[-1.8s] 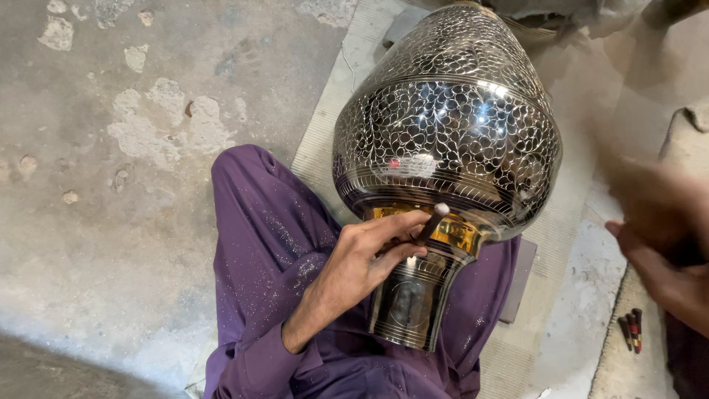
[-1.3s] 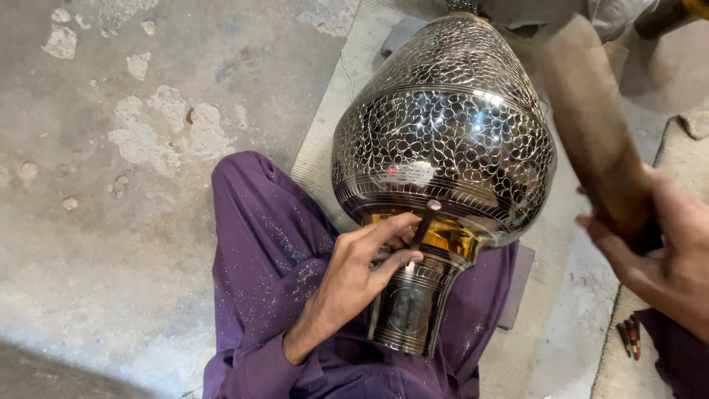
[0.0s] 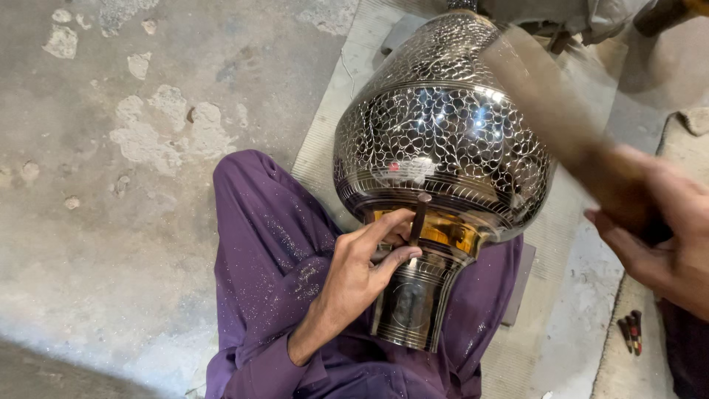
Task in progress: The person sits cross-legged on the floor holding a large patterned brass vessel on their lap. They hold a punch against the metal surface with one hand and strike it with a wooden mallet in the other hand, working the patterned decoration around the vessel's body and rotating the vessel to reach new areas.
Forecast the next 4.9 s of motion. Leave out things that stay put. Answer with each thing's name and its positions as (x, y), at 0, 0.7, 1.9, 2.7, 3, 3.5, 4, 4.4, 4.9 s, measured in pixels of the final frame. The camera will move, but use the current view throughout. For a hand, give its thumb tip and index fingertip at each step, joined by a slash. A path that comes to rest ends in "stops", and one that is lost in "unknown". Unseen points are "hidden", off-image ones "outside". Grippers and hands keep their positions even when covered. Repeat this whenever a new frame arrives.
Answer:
large patterned brass vessel: (442, 157) (442, 157) (433, 171) (446, 156) stops
dark metal punch: (419, 219) (364, 227) (320, 95) (296, 144) (375, 207) (451, 238) (461, 244) (463, 246) (465, 253)
wooden mallet stick: (571, 135) (565, 210) hidden (593, 290) (544, 271) (518, 230) (549, 269) (509, 229) (545, 244)
left hand: (418, 254)/(415, 214) (390, 234)/(383, 216) (321, 57)/(340, 85) (302, 148)/(313, 146) (387, 227)/(384, 184) (431, 261)/(460, 220) (430, 261)/(468, 230) (430, 257)/(465, 233) (434, 255)/(468, 240)
right hand: (606, 222)/(584, 187) (601, 256)/(607, 197) (515, 216)/(491, 201) (501, 286)/(525, 277) (453, 275)/(461, 278) (464, 281)/(477, 275) (467, 277)/(480, 276) (471, 267)/(480, 279) (483, 271)/(489, 276)

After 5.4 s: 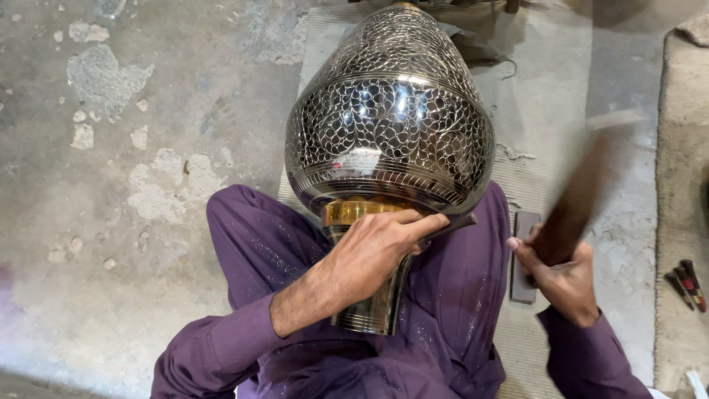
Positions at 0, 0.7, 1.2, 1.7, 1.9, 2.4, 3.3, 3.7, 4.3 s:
dark metal punch: (450, 227) (440, 224) (450, 224) (449, 224) (445, 221) (437, 221) (439, 220) (432, 218) (427, 215)
wooden mallet stick: (576, 199) (518, 197) (520, 199) (613, 174) (569, 185) (535, 185) (511, 202) (594, 141) (506, 199)
left hand: (415, 247)/(443, 217) (418, 249)/(435, 212) (417, 252)/(446, 214) (417, 249)/(441, 215) (413, 246)/(436, 210) (417, 249)/(428, 207) (417, 249)/(432, 209) (413, 248)/(423, 207) (413, 247)/(420, 204)
right hand: (514, 247)/(520, 247) (515, 239)/(523, 229) (528, 237)/(546, 226) (528, 239)/(536, 235) (527, 231)/(537, 231) (536, 233)/(546, 225) (553, 231)/(560, 197) (542, 227)/(555, 195) (554, 233)/(553, 200)

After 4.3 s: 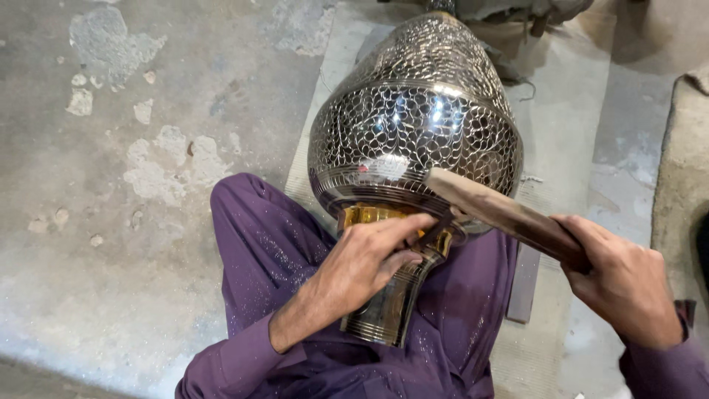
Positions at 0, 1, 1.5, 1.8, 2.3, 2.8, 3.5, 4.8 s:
wooden mallet stick: (510, 218) (619, 153) (606, 169) (556, 187) (535, 226) (525, 212) (543, 215) (548, 194)
left hand: (421, 258)/(432, 215) (421, 257)/(434, 215) (421, 261)/(428, 216) (423, 258)/(438, 215) (421, 263)/(444, 226) (420, 257)/(429, 216) (423, 263)/(430, 217) (422, 257)/(424, 214)
right hand: (553, 257)/(556, 225) (560, 239)/(578, 198) (561, 239)/(579, 198) (572, 242)/(592, 191) (601, 252)/(599, 211) (594, 250)/(582, 195) (590, 252)/(591, 204) (596, 233)/(589, 173)

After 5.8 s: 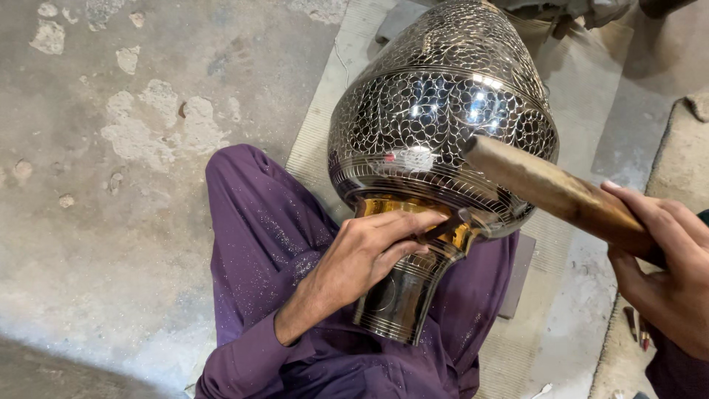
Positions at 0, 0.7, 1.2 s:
dark metal punch: (442, 227) (438, 225) (427, 218)
wooden mallet stick: (559, 196) (531, 209) (520, 200)
left hand: (420, 251)/(438, 213) (421, 249)/(437, 211) (421, 245)/(427, 203)
right hand: (618, 246)/(617, 186) (608, 242)/(598, 191) (601, 234)/(587, 180)

